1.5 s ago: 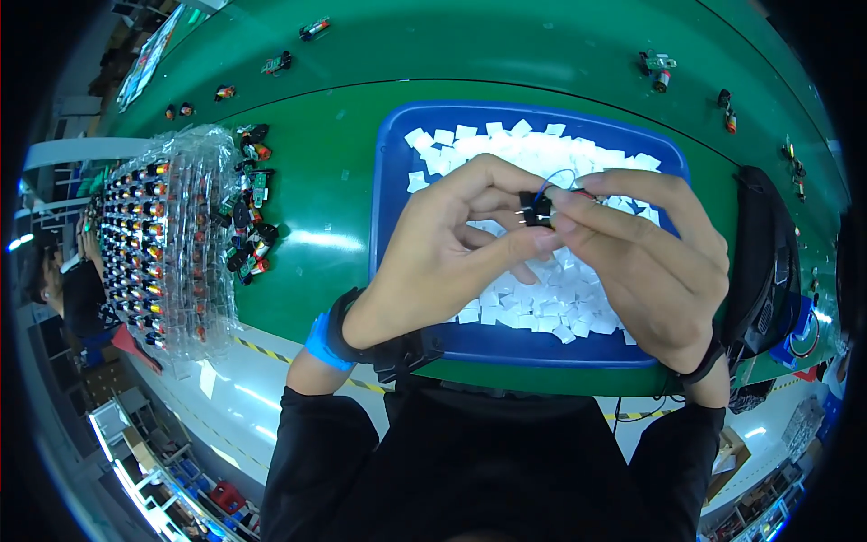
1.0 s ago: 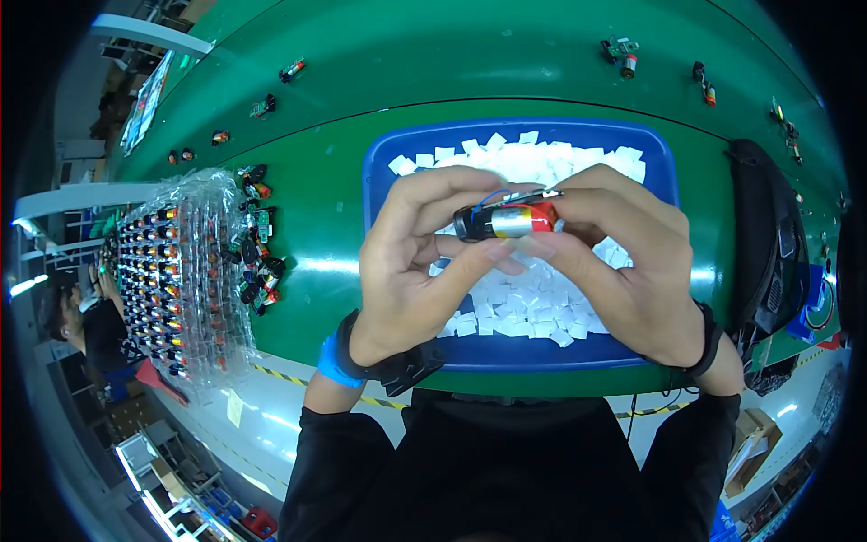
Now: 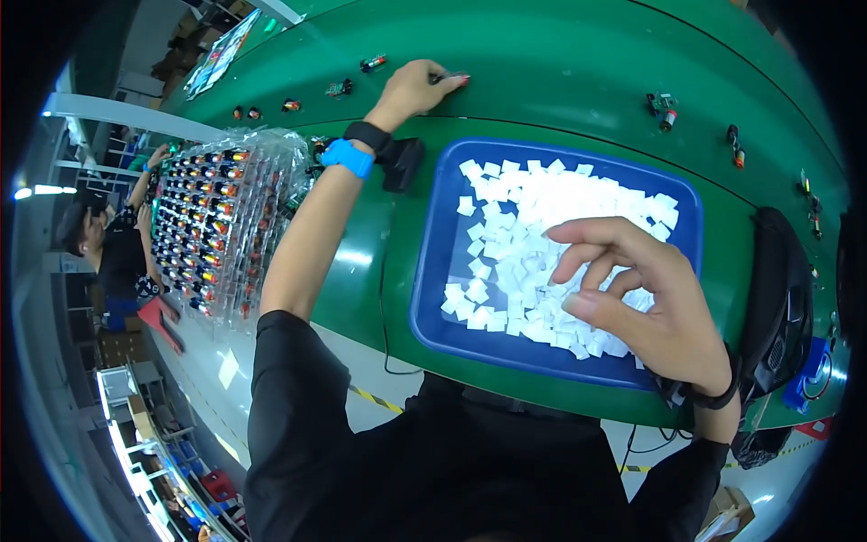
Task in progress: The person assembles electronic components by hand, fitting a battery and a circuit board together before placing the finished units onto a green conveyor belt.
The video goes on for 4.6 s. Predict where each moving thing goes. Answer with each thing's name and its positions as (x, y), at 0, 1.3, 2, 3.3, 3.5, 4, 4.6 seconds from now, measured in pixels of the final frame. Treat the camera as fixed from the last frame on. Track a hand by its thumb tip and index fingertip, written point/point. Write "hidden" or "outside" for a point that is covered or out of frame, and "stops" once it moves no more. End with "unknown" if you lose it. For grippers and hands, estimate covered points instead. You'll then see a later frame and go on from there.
battery and circuit board unit: (450, 79) (407, 81) stops
battery and circuit board unit: hidden (571, 199) (581, 204) (582, 213) (577, 220) (559, 231) (574, 229)
left hand: (460, 81)/(447, 82) (563, 197)/(582, 196) (549, 241)/(577, 204) (565, 242)/(564, 186) (560, 231)/(567, 190) (559, 248)/(581, 212) (576, 267)/(585, 216)
right hand: (573, 309)/(554, 237) (600, 242)/(592, 201) (610, 219)/(609, 186) (612, 229)/(617, 198) (606, 245)/(608, 220) (589, 257)/(587, 244) (599, 253)/(593, 241)

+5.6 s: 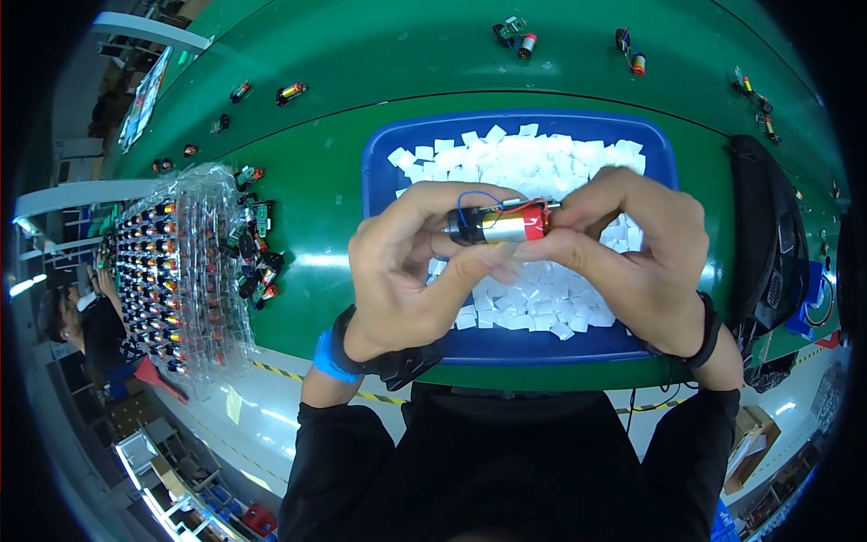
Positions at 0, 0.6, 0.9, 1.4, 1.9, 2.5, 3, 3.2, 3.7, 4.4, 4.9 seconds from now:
battery and circuit board unit: (501, 222) (485, 94) (391, 64) stops
battery and circuit board unit: (516, 37) (516, 37) (516, 37) (534, 119) (508, 198) (490, 190) (499, 196) (510, 215) (510, 204) (483, 217) (489, 206)
left hand: (504, 251)/(496, 190) (497, 94)/(487, 102) (486, 31)/(472, 0) (490, 135)/(510, 110) (495, 223)/(500, 192) (475, 225)/(502, 205) (496, 253)/(490, 194) (496, 253)/(492, 198) (479, 221)/(481, 191) (488, 229)/(492, 200) (497, 241)/(497, 192)
right hand: (529, 262)/(538, 204) (566, 207)/(576, 163) (572, 225)/(592, 192) (554, 194)/(575, 140) (547, 220)/(554, 198) (555, 232)/(552, 220) (573, 167)/(583, 146) (557, 207)/(561, 161) (526, 245)/(536, 196) (549, 251)/(510, 214) (559, 234)/(562, 192)

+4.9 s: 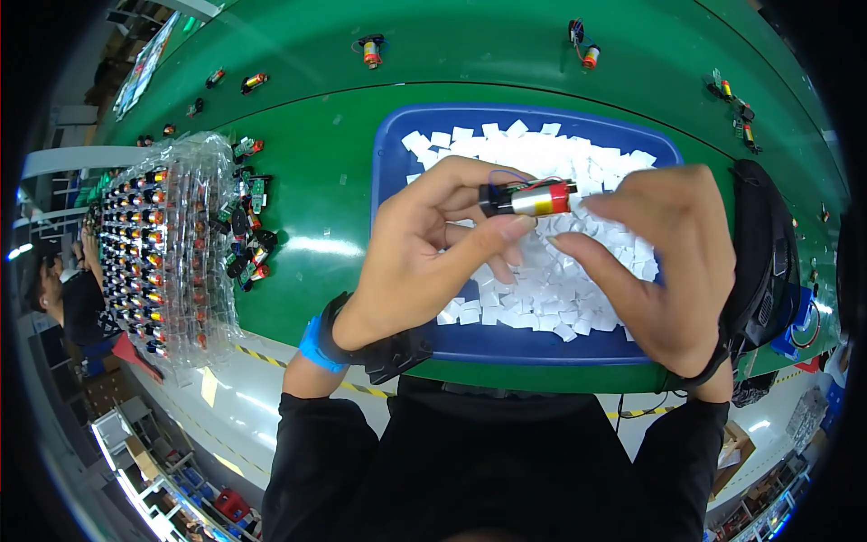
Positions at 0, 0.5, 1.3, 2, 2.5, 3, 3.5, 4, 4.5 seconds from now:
battery and circuit board unit: (528, 199) (522, 212) (510, 168) (465, 37) (458, 38) (447, 40) stops
battery and circuit board unit: (584, 46) (584, 46) (584, 46) (584, 46) (548, 40) (600, 133) (549, 173) (548, 184) (563, 207)
left hand: (524, 236)/(524, 187) (522, 239)/(519, 180) (526, 190)/(518, 142) (475, 26)/(468, 43) (541, 21)/(516, 27) (545, 162)/(555, 134) (530, 213)/(533, 182) (532, 223)/(529, 192) (527, 231)/(527, 213)
right hand: (588, 236)/(603, 194) (557, 243)/(562, 215) (558, 229)/(537, 207) (558, 270)/(565, 246) (571, 238)/(579, 218) (582, 181)/(588, 157) (572, 212)/(585, 194) (616, 215)/(616, 187) (574, 240)/(574, 198)

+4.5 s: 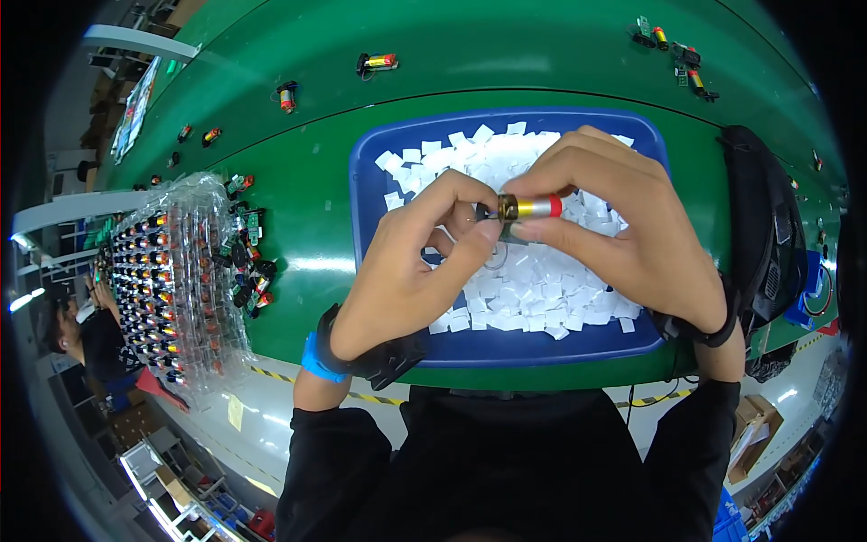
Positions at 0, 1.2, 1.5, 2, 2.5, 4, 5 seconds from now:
battery and circuit board unit: (519, 209) (480, 226) (485, 218) (506, 215) (485, 212) (475, 212) (419, 56)
left hand: (493, 236)/(492, 217) (447, 174)/(485, 189) (471, 228)/(490, 209) (507, 251)/(511, 191) (487, 251)/(478, 180) (473, 234)/(483, 192) (471, 29)/(444, 12)
right hand: (538, 240)/(531, 198) (524, 255)/(521, 234) (531, 241)/(523, 224) (540, 223)/(527, 208) (516, 256)/(540, 225) (515, 246)/(527, 210) (577, 294)/(577, 263)

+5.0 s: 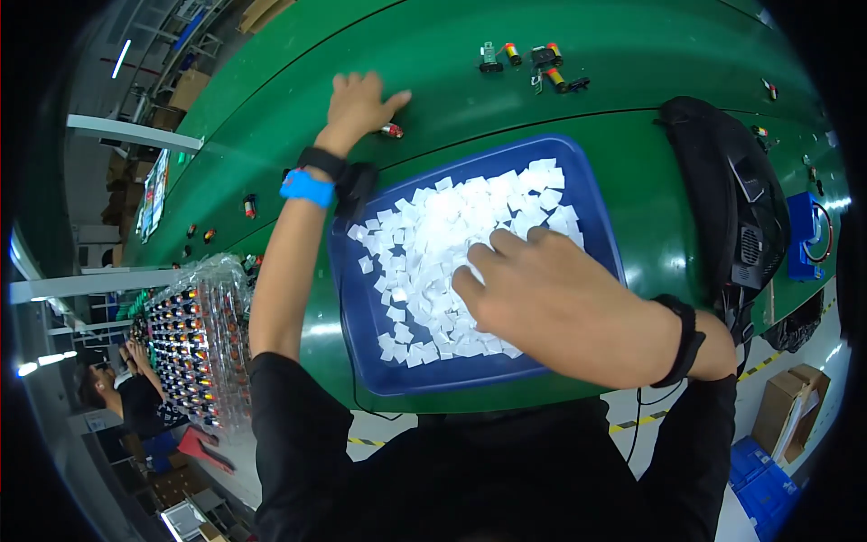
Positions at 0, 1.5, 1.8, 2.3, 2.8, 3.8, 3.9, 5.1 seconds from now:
battery and circuit board unit: (499, 56) (392, 239) (412, 266) (402, 292) (405, 277) (374, 274) (375, 273) (342, 260)
left hand: (409, 97)/(387, 87) (392, 263)/(401, 244) (402, 279)/(412, 272) (380, 267)/(401, 274) (417, 293)/(430, 261) (400, 294)/(380, 251) (402, 294)/(380, 250) (363, 272)/(352, 234)
right hand: (509, 314)/(500, 288) (449, 214)/(449, 199) (432, 263)/(426, 240) (443, 298)/(427, 276) (441, 287)/(423, 269) (418, 294)/(414, 267) (416, 291)/(412, 267) (423, 330)/(370, 245)

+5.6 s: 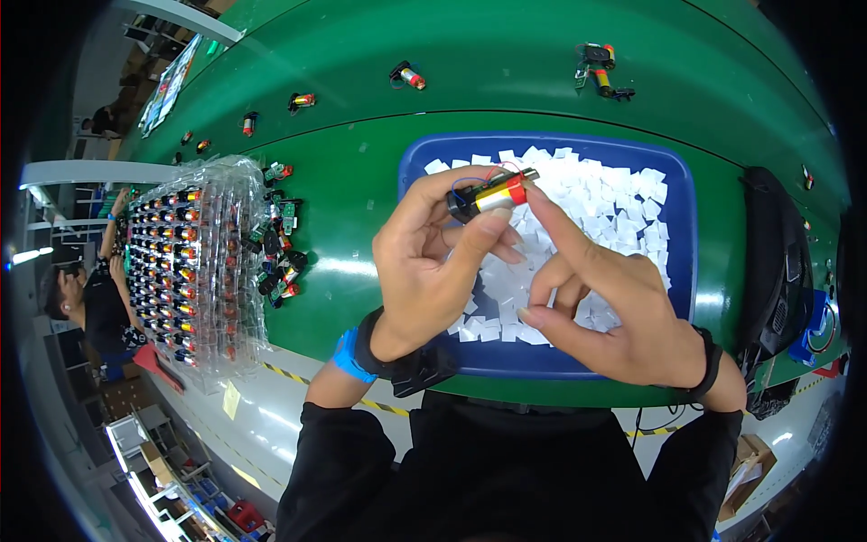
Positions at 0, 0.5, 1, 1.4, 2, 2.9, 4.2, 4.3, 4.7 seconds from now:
battery and circuit board unit: (489, 195) (526, 242) (525, 247) (503, 108) (441, 76) stops
battery and circuit board unit: (597, 54) (597, 54) (597, 54) (597, 54) (587, 40) (569, 205) (548, 267) (543, 266) (520, 265)
left hand: (498, 216)/(487, 166) (518, 250)/(533, 230) (540, 262)/(543, 237) (521, 122)/(506, 115) (559, 24)/(547, 53) (537, 239)/(537, 204) (548, 245)/(550, 244) (546, 241)/(544, 236) (536, 222)/(533, 220)
right hand: (539, 325)/(528, 199) (564, 264)/(558, 214) (560, 274)/(552, 233) (580, 251)/(573, 183) (598, 243)/(613, 210) (576, 228)/(589, 213) (575, 291)/(577, 265) (576, 290)/(575, 268) (575, 268)/(562, 258)

